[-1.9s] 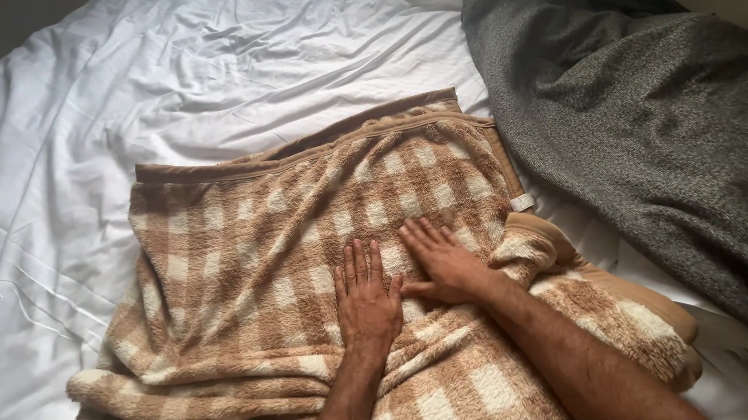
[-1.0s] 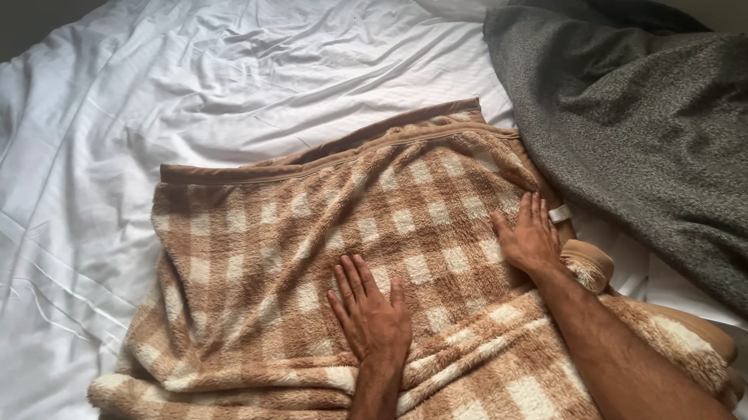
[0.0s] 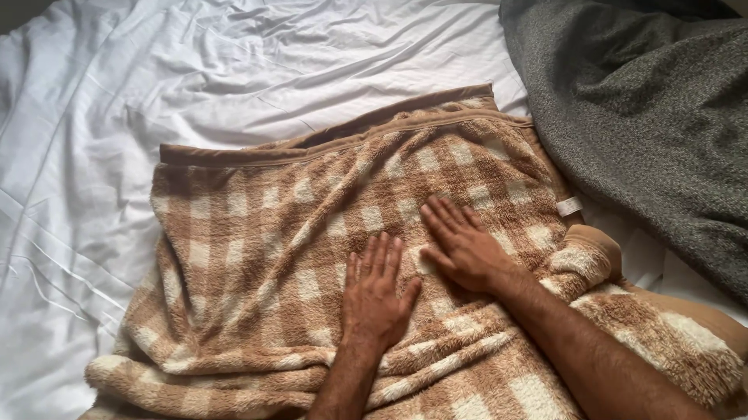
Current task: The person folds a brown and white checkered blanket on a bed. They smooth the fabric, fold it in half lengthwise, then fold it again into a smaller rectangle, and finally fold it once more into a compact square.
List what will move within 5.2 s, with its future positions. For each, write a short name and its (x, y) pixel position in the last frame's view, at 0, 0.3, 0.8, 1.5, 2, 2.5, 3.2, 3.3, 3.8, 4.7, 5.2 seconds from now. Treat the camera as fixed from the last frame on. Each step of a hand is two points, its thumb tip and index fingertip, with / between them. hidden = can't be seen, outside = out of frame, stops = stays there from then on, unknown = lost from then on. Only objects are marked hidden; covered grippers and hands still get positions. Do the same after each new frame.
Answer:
brown and white checkered blanket: (392, 289) (391, 294) (391, 317) (362, 340) (358, 369) (361, 379) (381, 335) (383, 330) (376, 324) (379, 324) (386, 322)
left hand: (420, 280)/(394, 239) (364, 260)/(328, 224) (335, 297)/(287, 266) (315, 324)/(312, 314) (299, 396)/(297, 397) (287, 399)/(282, 378) (390, 279)/(360, 245) (391, 276)/(349, 236) (316, 251)/(305, 240) (430, 308)/(404, 250) (430, 323)/(388, 243)
right hand: (421, 256)/(422, 209) (475, 220)/(496, 185) (517, 239)/(552, 203) (538, 261)/(558, 220) (570, 292)/(570, 282) (561, 298)/(585, 279) (460, 312)/(460, 259) (461, 308)/(461, 252) (462, 310)/(468, 244) (455, 236)/(457, 219) (453, 237)/(466, 197)

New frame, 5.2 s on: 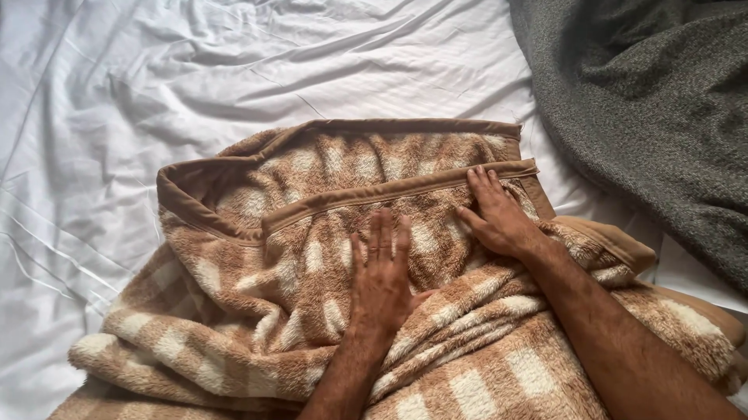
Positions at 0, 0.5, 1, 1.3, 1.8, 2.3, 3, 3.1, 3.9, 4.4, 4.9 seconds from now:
brown and white checkered blanket: (392, 297) (383, 295) (380, 293) (376, 291) (377, 293) (381, 294) (360, 341) stops
left hand: (436, 300)/(396, 218) (420, 288)/(409, 226) (424, 293)/(399, 224) (425, 292)/(399, 223) (424, 291)/(398, 223) (414, 292)/(399, 223) (363, 301)/(357, 275) (339, 321)/(336, 301) (350, 354)/(342, 337) (172, 313)/(188, 317) (78, 312)/(16, 277)
right hand: (460, 214)/(474, 174) (485, 212)/(493, 176) (462, 192)/(461, 186) (462, 208)/(458, 186) (440, 202)/(444, 195) (452, 185)/(453, 185) (413, 247)/(408, 257) (393, 275)/(386, 285) (369, 326)/(361, 334) (371, 329)/(362, 337) (392, 293)/(384, 292)

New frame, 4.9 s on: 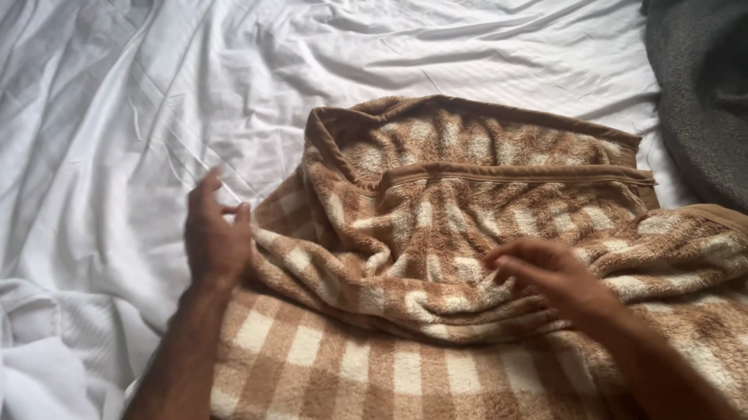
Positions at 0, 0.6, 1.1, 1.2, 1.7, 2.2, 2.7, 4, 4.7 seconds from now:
brown and white checkered blanket: (462, 282) (449, 247) (446, 247) (471, 239) (486, 248) (480, 261) (483, 286) (464, 248) (461, 267)
left hand: (248, 208)/(219, 169) (289, 141)/(301, 130) (257, 111)/(211, 50) (315, 113)/(298, 58) (340, 181)/(305, 160) (308, 219)/(284, 202) (298, 274)/(300, 280) (336, 201)/(325, 170) (307, 193)/(317, 183)
right hand: (501, 263)/(489, 262) (613, 170)/(608, 162) (604, 113)/(618, 84) (547, 142)/(554, 105) (529, 190)/(545, 157) (585, 204)/(631, 191) (524, 265)/(546, 232) (574, 149)/(573, 112) (595, 222)/(613, 202)

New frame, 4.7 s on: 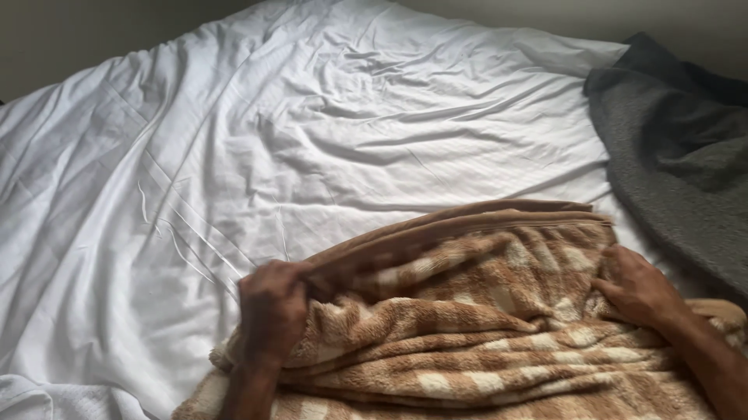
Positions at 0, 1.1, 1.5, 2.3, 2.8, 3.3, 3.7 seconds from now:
brown and white checkered blanket: (462, 338) (462, 359) (471, 352) (464, 366) (479, 364) (469, 366) (450, 367)
left hand: (300, 278)/(310, 266) (408, 388)/(402, 364) (412, 351)/(433, 356) (317, 336)/(330, 342) (411, 399)/(404, 371) (366, 355)/(366, 351) outside
right hand: (591, 281)/(606, 259) (605, 302)/(617, 294) (447, 392)/(432, 351) (556, 359)/(542, 337) outside/(455, 406) (632, 311)/(636, 317) outside

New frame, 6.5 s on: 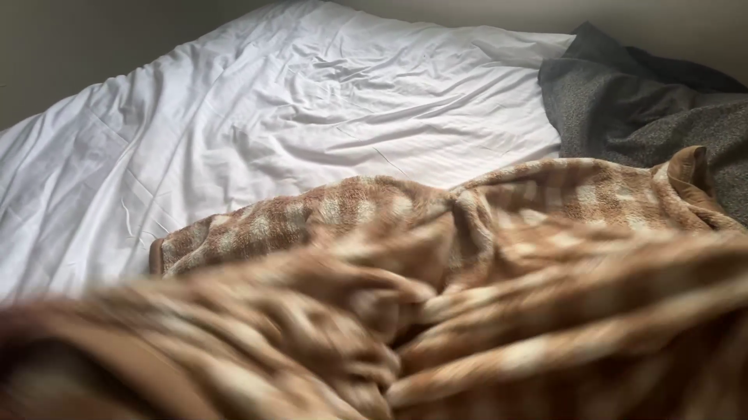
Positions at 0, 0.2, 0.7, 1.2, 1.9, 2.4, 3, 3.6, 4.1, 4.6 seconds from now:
brown and white checkered blanket: (432, 297) (432, 286) (429, 246) (428, 259) (419, 245) (430, 260) (431, 247) (438, 250) (470, 252) (472, 250)

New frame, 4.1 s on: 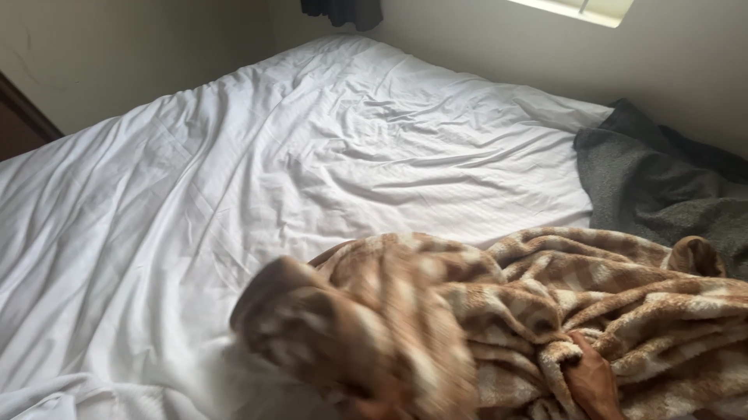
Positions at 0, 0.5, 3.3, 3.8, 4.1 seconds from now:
brown and white checkered blanket: (503, 327) (505, 325) (489, 211) (488, 213) (483, 207)
right hand: (571, 366)/(571, 331) (567, 363)/(572, 330) (700, 276)/(683, 256) (521, 384)/(510, 358) (588, 357)/(589, 335)

